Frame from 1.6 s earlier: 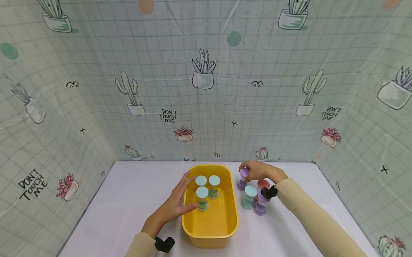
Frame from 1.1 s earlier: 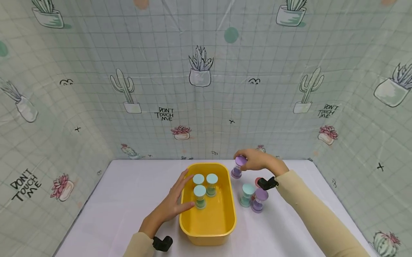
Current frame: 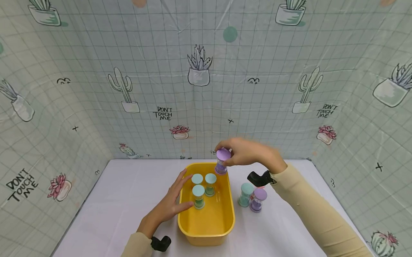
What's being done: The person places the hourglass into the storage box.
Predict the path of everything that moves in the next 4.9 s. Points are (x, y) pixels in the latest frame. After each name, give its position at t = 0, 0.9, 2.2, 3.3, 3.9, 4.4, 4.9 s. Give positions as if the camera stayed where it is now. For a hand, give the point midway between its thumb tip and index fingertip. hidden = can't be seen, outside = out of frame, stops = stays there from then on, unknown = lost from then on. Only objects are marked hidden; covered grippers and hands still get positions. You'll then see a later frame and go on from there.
purple hourglass: (222, 161) (212, 185) (212, 198) stops
right hand: (220, 159) (211, 183) (212, 196) (208, 181) (236, 166) (254, 176) (263, 181)

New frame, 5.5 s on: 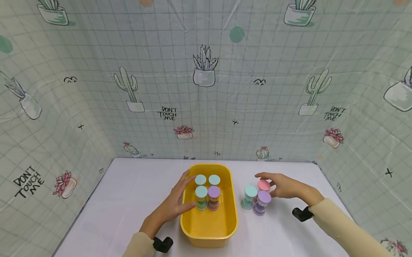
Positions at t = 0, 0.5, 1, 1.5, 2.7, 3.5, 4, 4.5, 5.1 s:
pink hourglass: (263, 188) (262, 186) (260, 184) (260, 184) (251, 161) (206, 201) (201, 208) (199, 213) (199, 212)
right hand: (261, 186) (260, 185) (257, 180) (258, 182) (251, 159) (204, 199) (201, 207) stops

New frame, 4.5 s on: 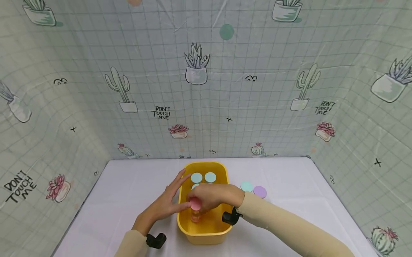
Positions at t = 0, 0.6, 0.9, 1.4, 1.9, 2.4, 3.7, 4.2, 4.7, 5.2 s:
right hand: (196, 208) (195, 207) (196, 207) (197, 204) (210, 181) (241, 175) (255, 192) (256, 194) (255, 194) (259, 192)

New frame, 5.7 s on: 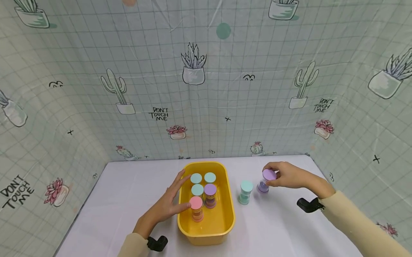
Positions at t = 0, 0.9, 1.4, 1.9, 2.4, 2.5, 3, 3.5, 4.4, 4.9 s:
purple hourglass: (266, 181) (250, 166) (227, 170) (213, 190) (211, 204) (211, 206) stops
right hand: (265, 178) (249, 164) (228, 169) (213, 187) (211, 203) (211, 205) (211, 209) (210, 208) (208, 204) (218, 178)

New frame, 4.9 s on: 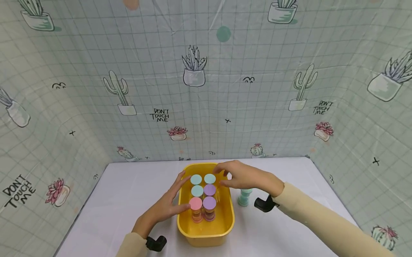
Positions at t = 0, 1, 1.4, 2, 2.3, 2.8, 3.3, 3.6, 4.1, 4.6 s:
mint green hourglass: (245, 196) (245, 196) (245, 196) (245, 196) (245, 196) (245, 196) (244, 193) (244, 194) (242, 193) (239, 175)
right hand: (218, 179) (242, 187) (240, 189) (240, 186) (240, 188) (242, 190) (243, 193) (243, 193) (240, 190) (238, 171)

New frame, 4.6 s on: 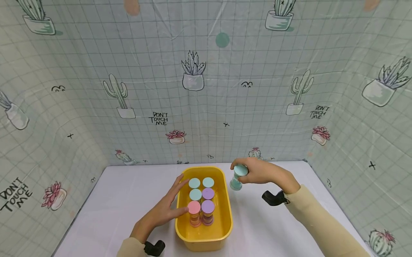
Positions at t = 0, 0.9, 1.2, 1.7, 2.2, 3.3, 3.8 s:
mint green hourglass: (238, 178) (206, 194) (201, 211) (196, 221) (195, 226) stops
right hand: (237, 174) (205, 194) (200, 211) (197, 222) (197, 227) (196, 225) (197, 218)

